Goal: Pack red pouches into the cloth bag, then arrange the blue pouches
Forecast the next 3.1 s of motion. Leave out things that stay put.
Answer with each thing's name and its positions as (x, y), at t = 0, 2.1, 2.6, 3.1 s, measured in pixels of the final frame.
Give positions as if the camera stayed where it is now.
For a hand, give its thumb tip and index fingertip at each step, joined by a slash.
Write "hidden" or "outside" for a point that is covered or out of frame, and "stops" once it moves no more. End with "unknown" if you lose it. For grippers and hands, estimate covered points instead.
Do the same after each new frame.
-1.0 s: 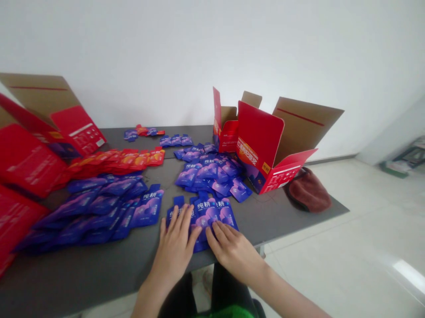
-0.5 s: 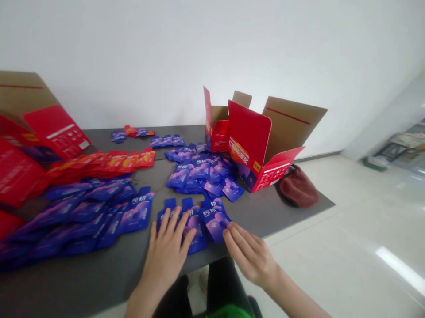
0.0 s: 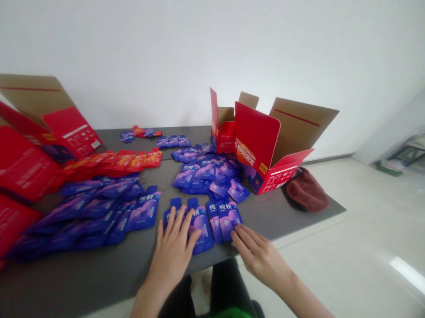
blue pouch: (199, 226) hidden (211, 207) (208, 224)
blue pouch: (229, 220) (154, 141) (151, 140) (124, 134)
blue pouch: (215, 221) hidden hidden (189, 211)
right hand: (237, 246)/(230, 235) (158, 147)/(158, 142) (156, 145)/(156, 142) (186, 223)/(168, 201)

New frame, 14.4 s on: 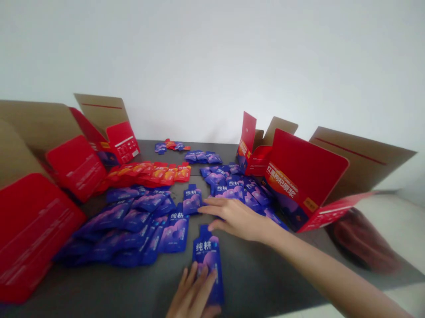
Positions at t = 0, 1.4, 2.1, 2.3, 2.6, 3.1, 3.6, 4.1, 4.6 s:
blue pouch: (208, 263) (200, 250) (202, 250) (202, 250) (202, 250) (204, 256) (202, 279) (207, 272) (209, 270)
blue pouch: (193, 200) (226, 255) (228, 258) (228, 258) (228, 258) (227, 262) (225, 285) (226, 278) (231, 277)
blue pouch: hidden hidden (244, 202) (261, 245) (255, 262) (251, 268) (248, 279) (247, 273) (255, 280)
left hand: (212, 303)/(217, 275) (229, 272)/(225, 242) (228, 277)/(225, 245) (228, 278)/(223, 245) (229, 278)/(223, 245) (233, 289)/(225, 252) outside/(227, 285) outside/(235, 284) (228, 314)/(234, 280)
right hand: (208, 227)/(197, 211) (246, 275)/(235, 264) (250, 209)/(239, 199) (283, 295)/(264, 271) (266, 308)/(248, 289) outside/(240, 278) outside/(228, 293) outside/(231, 290) outside/(255, 303)

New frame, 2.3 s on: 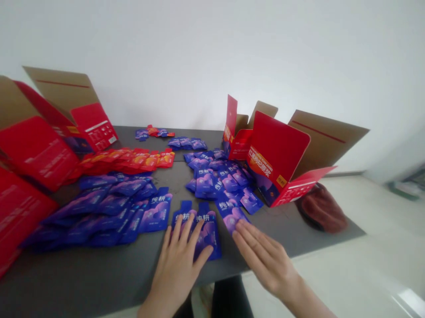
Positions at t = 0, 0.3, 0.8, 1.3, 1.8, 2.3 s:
blue pouch: (183, 227) (183, 227) (185, 231) (182, 250) (187, 244) (189, 242)
blue pouch: (207, 231) (207, 231) (206, 235) (203, 253) (204, 248) (209, 246)
blue pouch: (232, 216) (230, 232) (226, 237) (223, 246) (223, 242) (229, 246)
left hand: (206, 247)/(203, 221) (207, 247)/(203, 221) (210, 255)/(204, 226) (192, 282)/(203, 252) (204, 278)/(211, 250) (205, 274)/(210, 248)
right hand: (247, 252)/(232, 235) (236, 266)/(222, 254) (219, 294)/(216, 246) (211, 293)/(204, 258) (214, 291)/(207, 255) (243, 280)/(227, 263)

